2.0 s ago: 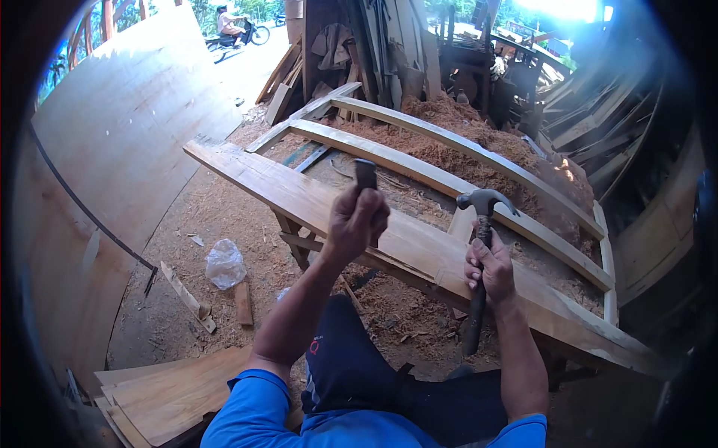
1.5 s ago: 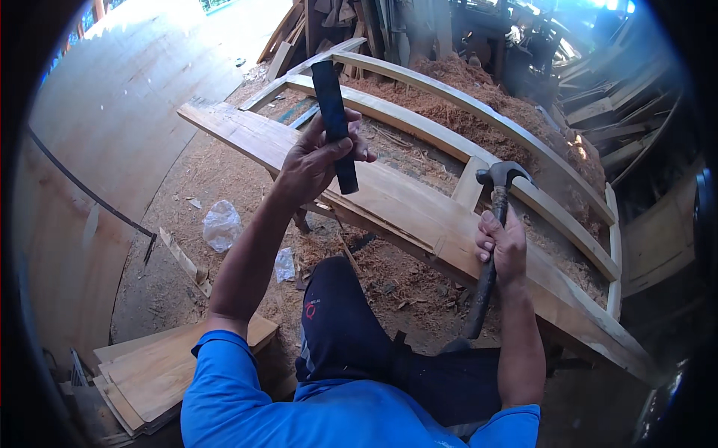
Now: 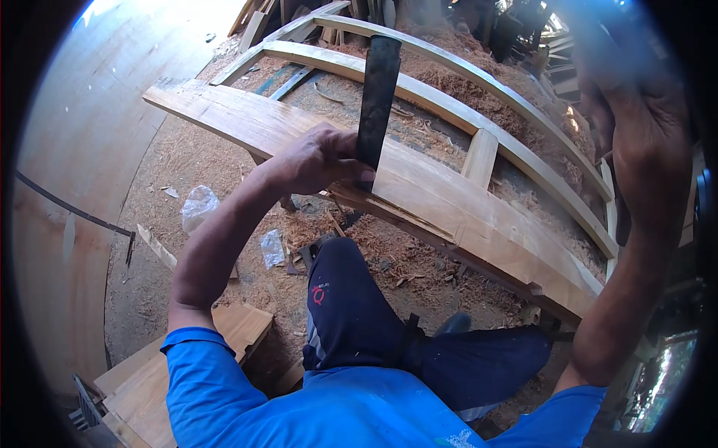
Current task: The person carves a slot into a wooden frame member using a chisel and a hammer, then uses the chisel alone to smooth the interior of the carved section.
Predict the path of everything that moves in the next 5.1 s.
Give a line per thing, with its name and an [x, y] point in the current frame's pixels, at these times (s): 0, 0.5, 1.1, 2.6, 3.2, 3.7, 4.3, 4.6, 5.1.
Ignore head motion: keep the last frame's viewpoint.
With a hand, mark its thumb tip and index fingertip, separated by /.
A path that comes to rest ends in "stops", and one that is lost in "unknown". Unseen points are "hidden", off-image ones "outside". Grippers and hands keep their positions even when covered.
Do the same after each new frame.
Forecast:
claw hammer with dark handle: [611, 67] [496, 84] [533, 43] [488, 209] [440, 70] [547, 124] [477, 195] [474, 193] [464, 23]
flat dark steel chisel: [376, 110] [378, 113] [388, 132] [372, 110] [373, 130] [369, 163] [342, 102] [365, 101] [368, 102]
left hand: [369, 176]/[377, 164] [371, 178]/[372, 168] [372, 186]/[370, 176] [359, 166]/[360, 158] [364, 175]/[367, 167] [362, 184]/[367, 177] [344, 161]/[347, 154] [353, 158]/[355, 152] [354, 158]/[358, 150]
right hand: [615, 52]/[584, 25] [580, 85]/[549, 52] [555, 90]/[531, 58] [489, 186]/[482, 162] [492, 84]/[466, 28] [564, 117]/[519, 90] [481, 172]/[462, 155] [473, 173]/[459, 151] [551, 23]/outside

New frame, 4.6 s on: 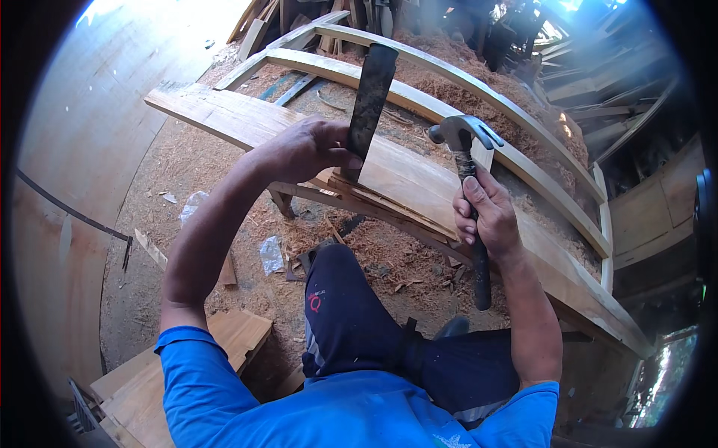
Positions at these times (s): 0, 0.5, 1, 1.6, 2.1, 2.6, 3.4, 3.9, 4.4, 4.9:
claw hammer with dark handle: [472, 196] [468, 38] [440, 82] [490, 206] [536, 121] [411, 74] [497, 207] [504, 212] [487, 206] [486, 200]
flat dark steel chisel: [369, 109] [372, 110] [376, 121] [337, 103] [348, 100] [353, 119] [320, 198] [305, 137] [295, 178] [277, 263]
thin wood splinters: hidden hidden hidden hidden hidden hidden [401, 207] [401, 207] [386, 214] [371, 236]
left hand: [358, 163]/[359, 158] [358, 163]/[362, 157] [361, 169]/[361, 163] [345, 154]/[346, 152] [346, 156]/[346, 153] [343, 165]/[344, 158] [326, 193]/[332, 186] [327, 168]/[320, 164] [328, 186]/[320, 193] [319, 252]/[315, 263]
right hand: [472, 177]/[457, 157] [545, 39]/[517, 4] [458, 93]/[447, 30] [495, 183]/[481, 162] [534, 106]/[524, 62] [408, 88]/[406, 40] [504, 178]/[484, 168] [517, 184]/[502, 171] [482, 192]/[490, 173] [480, 184]/[489, 168]

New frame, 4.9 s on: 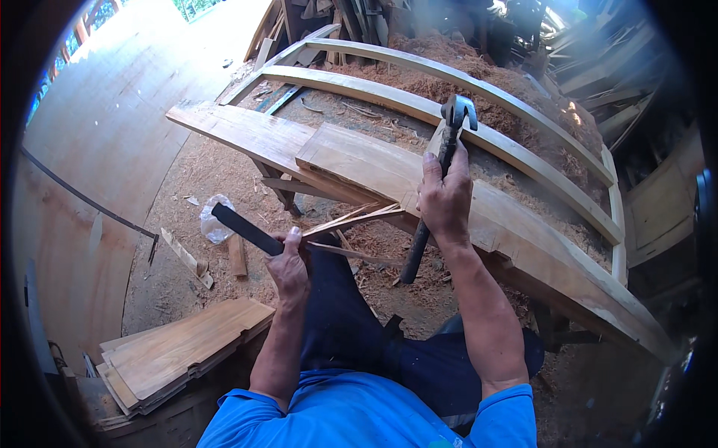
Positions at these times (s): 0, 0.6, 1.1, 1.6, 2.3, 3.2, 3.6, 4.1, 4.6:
claw hammer with dark handle: [441, 174] [456, 183] [465, 187] [467, 187] [455, 152] [450, 63] [442, 11] [458, 37] [519, 37]
flat dark steel chisel: [256, 235] [204, 261] [333, 115] [346, 112] [355, 103] [333, 109] [333, 101] [331, 108] [340, 103]
thin wood splinters: [350, 221] [291, 278] [272, 278] stops
left hand: [291, 228]/[288, 238] [208, 261]/[213, 251] [343, 147]/[353, 136] [344, 161]/[349, 148] [347, 157]/[350, 147] [327, 153]/[331, 144] [328, 152]/[331, 141] [324, 158]/[328, 149] [338, 154]/[342, 143]
right hand: [429, 157]/[442, 142] [455, 147]/[452, 141] [466, 154]/[462, 144] [465, 158]/[464, 144] [445, 123]/[448, 111] [422, 9]/[427, 17] [405, 0]/[413, 16] [433, 6]/[421, 11] outside

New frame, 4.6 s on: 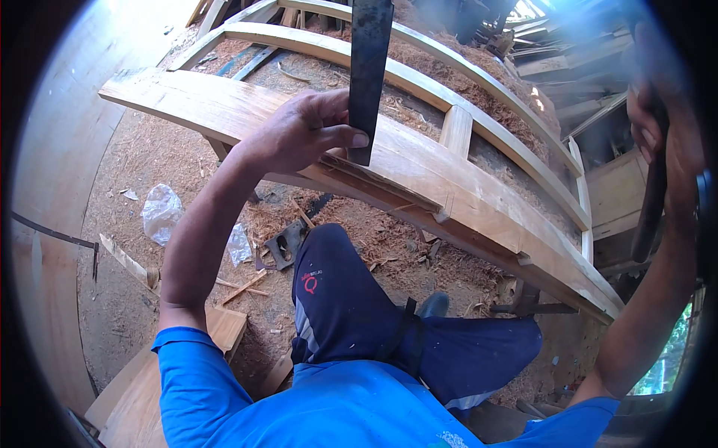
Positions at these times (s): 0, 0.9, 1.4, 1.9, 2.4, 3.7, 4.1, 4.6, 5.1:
claw hammer with dark handle: [656, 140] [653, 140] [590, 72] [647, 167] [657, 166] [655, 175] [662, 195] [658, 199] [641, 150]
flat dark steel chisel: [367, 78] [382, 79] [389, 87] [358, 83] [395, 92] [397, 92] [392, 87] [397, 89] [412, 96]
left hand: [359, 145]/[362, 131] [365, 148]/[366, 133] [366, 153]/[370, 135] [367, 150]/[368, 140] [374, 153]/[374, 140] [386, 157]/[383, 141] [384, 151]/[382, 135] [390, 153]/[383, 140] [390, 156]/[390, 142]
right hand: [638, 72]/[609, 44] [624, 64]/[596, 33] [558, 68]/[523, 36] [652, 97]/[624, 66] [624, 115]/[614, 84] [655, 154]/[642, 96] [657, 155]/[643, 104] [653, 156]/[639, 106] [611, 105]/[593, 50]

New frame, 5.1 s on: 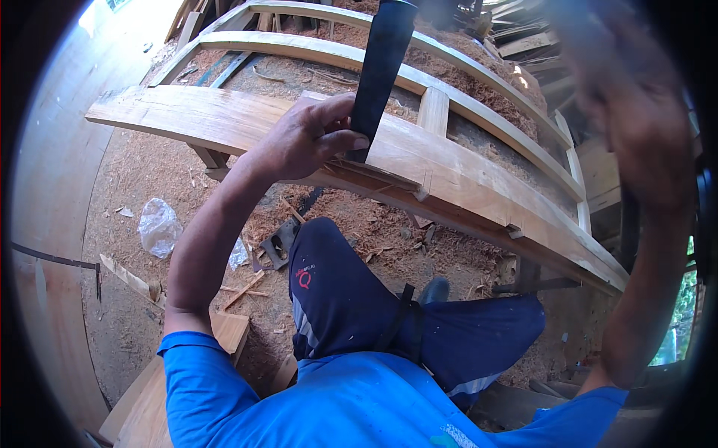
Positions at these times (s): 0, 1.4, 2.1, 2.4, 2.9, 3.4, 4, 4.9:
claw hammer with dark handle: [617, 95] [645, 162] [579, 86] [621, 143] [593, 147] [525, 197] [524, 207] [524, 207]
flat dark steel chisel: [378, 78] [362, 79] [385, 92] [398, 139] [275, 90] [254, 175] [303, 156] [293, 170]
left hand: [363, 139]/[362, 126] [366, 135]/[368, 120] [370, 151]/[371, 139] [373, 168]/[375, 156] [325, 142]/[327, 120] [300, 184]/[294, 167] [339, 153]/[336, 155] [339, 171]/[323, 172]
right hand: [574, 51]/[549, 1] [645, 128]/[634, 75] [523, 92]/[491, 24] [602, 87]/[579, 45] [593, 145]/[582, 108] [511, 200]/[515, 177] [381, 169]/[379, 140] [400, 144]/[389, 132]

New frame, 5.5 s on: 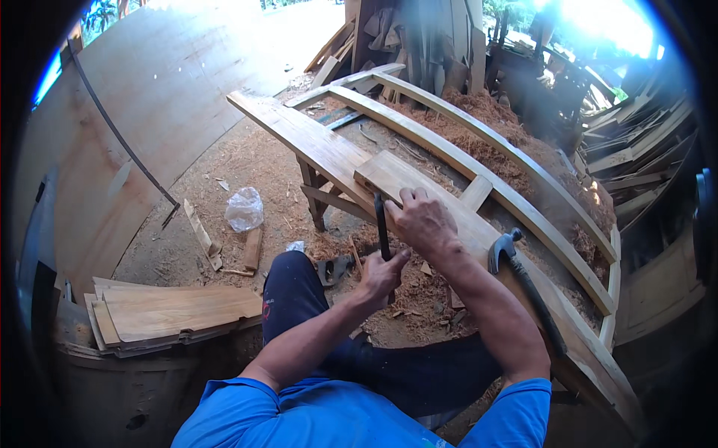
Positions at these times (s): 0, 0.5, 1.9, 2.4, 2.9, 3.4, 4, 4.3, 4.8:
flat dark steel chisel: [384, 241] [330, 264] [404, 170] [421, 198] [394, 180] [365, 178] [379, 190] [427, 180] [447, 188]
left hand: [409, 253]/[405, 263] [348, 263]/[351, 266] [398, 201]/[391, 182] [410, 222]/[402, 198] [394, 210]/[394, 199] [376, 202]/[389, 202] [404, 243]/[411, 237] [428, 213]/[431, 211] [434, 219]/[437, 214]
right hand: [403, 210]/[400, 198] [392, 213]/[398, 204] [426, 235]/[436, 233] [421, 231]/[427, 223] [425, 245]/[422, 227] [420, 252]/[424, 244] [409, 260]/[416, 249] [536, 281]/[555, 261] [532, 288]/[541, 277]

